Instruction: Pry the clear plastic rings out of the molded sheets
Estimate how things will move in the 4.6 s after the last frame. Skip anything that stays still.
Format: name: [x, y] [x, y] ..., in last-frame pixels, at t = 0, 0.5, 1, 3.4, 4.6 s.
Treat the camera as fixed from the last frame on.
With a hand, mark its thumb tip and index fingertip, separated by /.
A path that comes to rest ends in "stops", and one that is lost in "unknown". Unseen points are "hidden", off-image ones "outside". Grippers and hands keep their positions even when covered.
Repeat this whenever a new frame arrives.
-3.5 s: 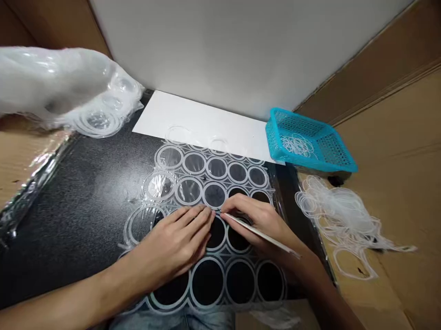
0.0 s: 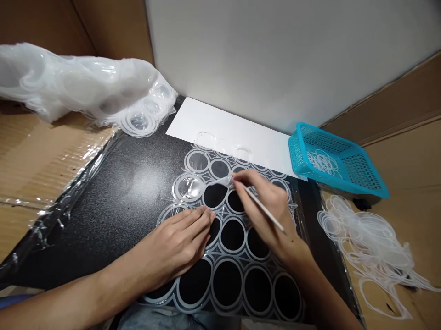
white flat prying tool: [264, 209] [288, 225] [318, 246] outside [333, 222]
left hand: [207, 236]/[218, 219] [207, 235]/[218, 219] [180, 223]/[196, 208] [227, 221]/[238, 219] [291, 227]/[295, 208]

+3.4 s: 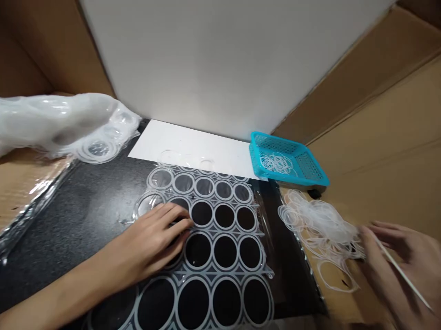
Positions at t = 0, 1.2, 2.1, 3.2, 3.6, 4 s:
white flat prying tool: [401, 271] [280, 215] [279, 211] [274, 210] [287, 185] [334, 171]
clear plastic disc: [242, 192] [242, 192] [242, 192] [242, 192] [248, 176] [278, 153]
left hand: [184, 232]/[196, 228] [251, 226]/[254, 208] [251, 227]/[255, 210] [253, 229]/[254, 218] stops
right hand: [346, 225]/[350, 227] [257, 204]/[254, 207] [257, 202]/[255, 205] [257, 204]/[251, 205] [262, 170]/[262, 174] [291, 153]/[297, 159]

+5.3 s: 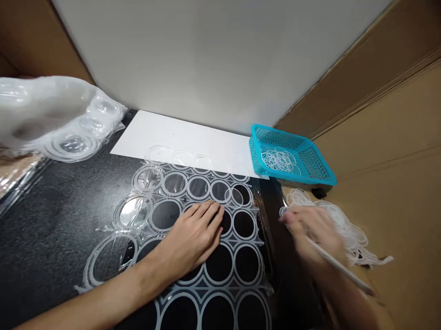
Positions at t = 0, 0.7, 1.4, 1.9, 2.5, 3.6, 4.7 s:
white flat prying tool: [334, 263] [312, 217] [355, 253] [256, 220] [253, 217] [368, 207] [230, 217]
clear plastic disc: [220, 191] [220, 191] [220, 191] [220, 191] [220, 191] [312, 176] hidden
thin clear plastic ring: [234, 196] [300, 203] hidden hidden hidden hidden hidden
left hand: [220, 228]/[225, 208] [219, 228]/[225, 208] [219, 228]/[224, 207] [220, 228]/[223, 205] [220, 228]/[224, 206] [217, 229]/[224, 206] [191, 227]/[202, 207]
right hand: [286, 216]/[282, 221] [302, 205]/[297, 203] [328, 218]/[292, 212] [230, 208]/[225, 208] [228, 206]/[224, 207] [331, 183]/[327, 182] [204, 206]/[198, 205]

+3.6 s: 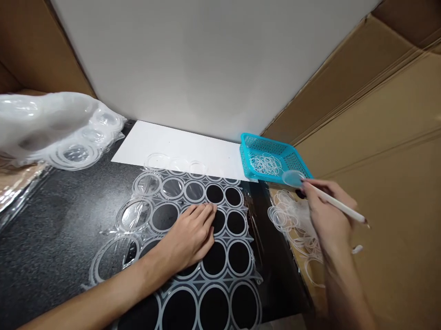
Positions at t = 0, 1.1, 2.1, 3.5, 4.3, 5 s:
white flat prying tool: [336, 203] [223, 216] [216, 220] [214, 223] [197, 205] [240, 174]
clear plastic disc: [172, 188] [172, 188] [172, 188] [172, 188] [172, 188] [230, 145]
left hand: [213, 228]/[219, 207] [189, 226]/[199, 208] [189, 226]/[200, 209] [178, 220]/[182, 203] [178, 219]/[180, 204] [180, 223]/[180, 203]
right hand: [307, 183]/[305, 183] [201, 207]/[195, 206] [200, 207]/[192, 204] [198, 203]/[195, 197] [175, 200]/[175, 202] [226, 152]/[225, 152]

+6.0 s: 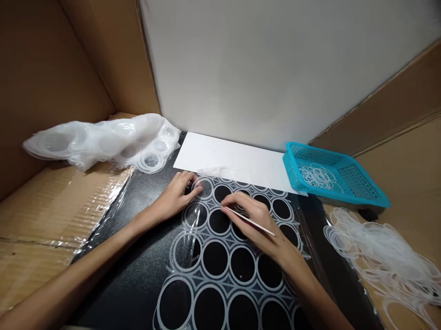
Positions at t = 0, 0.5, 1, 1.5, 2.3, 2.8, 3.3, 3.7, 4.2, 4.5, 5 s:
white flat prying tool: [249, 221] [232, 200] [232, 200] [226, 202] [404, 190] outside [348, 244] [343, 254] [296, 286] [301, 281] [312, 320]
molded clear plastic ring sheet: [238, 245] [238, 245] [238, 245] [238, 245] [238, 245] [238, 245] [238, 245] [238, 245] [240, 248] [242, 255] [244, 263]
clear plastic disc: [204, 188] [204, 188] [204, 188] [204, 188] [359, 178] hidden hidden hidden hidden hidden hidden
left hand: [202, 186]/[198, 187] [203, 200]/[198, 180] [203, 200]/[198, 182] [192, 210]/[209, 204] [198, 211]/[202, 213] [241, 206]/[245, 202] [292, 240]/[290, 211] [264, 232]/[264, 208] [234, 238]/[225, 232] [225, 257]/[218, 245] [221, 266]/[213, 254]
right hand: [227, 208]/[224, 208] [208, 199]/[208, 201] [208, 199]/[208, 203] [207, 196]/[209, 202] [378, 180]/[374, 182] outside [319, 220]/[312, 218] [342, 257]/[328, 257] [305, 293]/[294, 291] [308, 296]/[298, 293] [328, 326]/[307, 319]

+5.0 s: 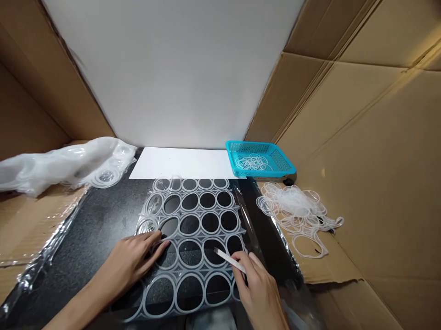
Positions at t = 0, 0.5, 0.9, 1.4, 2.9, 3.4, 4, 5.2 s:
white flat prying tool: [232, 261] [235, 285] [288, 267] [252, 205] [239, 198] [238, 187] [320, 206] [228, 198]
left hand: [166, 244]/[165, 240] [153, 264]/[163, 251] [202, 225]/[203, 213] [227, 213]/[227, 200] [227, 213]/[227, 200] [228, 214]/[228, 201] [228, 214]/[231, 208] [213, 217]/[211, 200]
right hand: [239, 260]/[232, 263] [235, 282]/[231, 285] [269, 257]/[253, 251] [232, 199]/[234, 199] [224, 195]/[222, 196] [226, 180]/[224, 183] [305, 196]/[297, 191] [212, 199]/[211, 199]

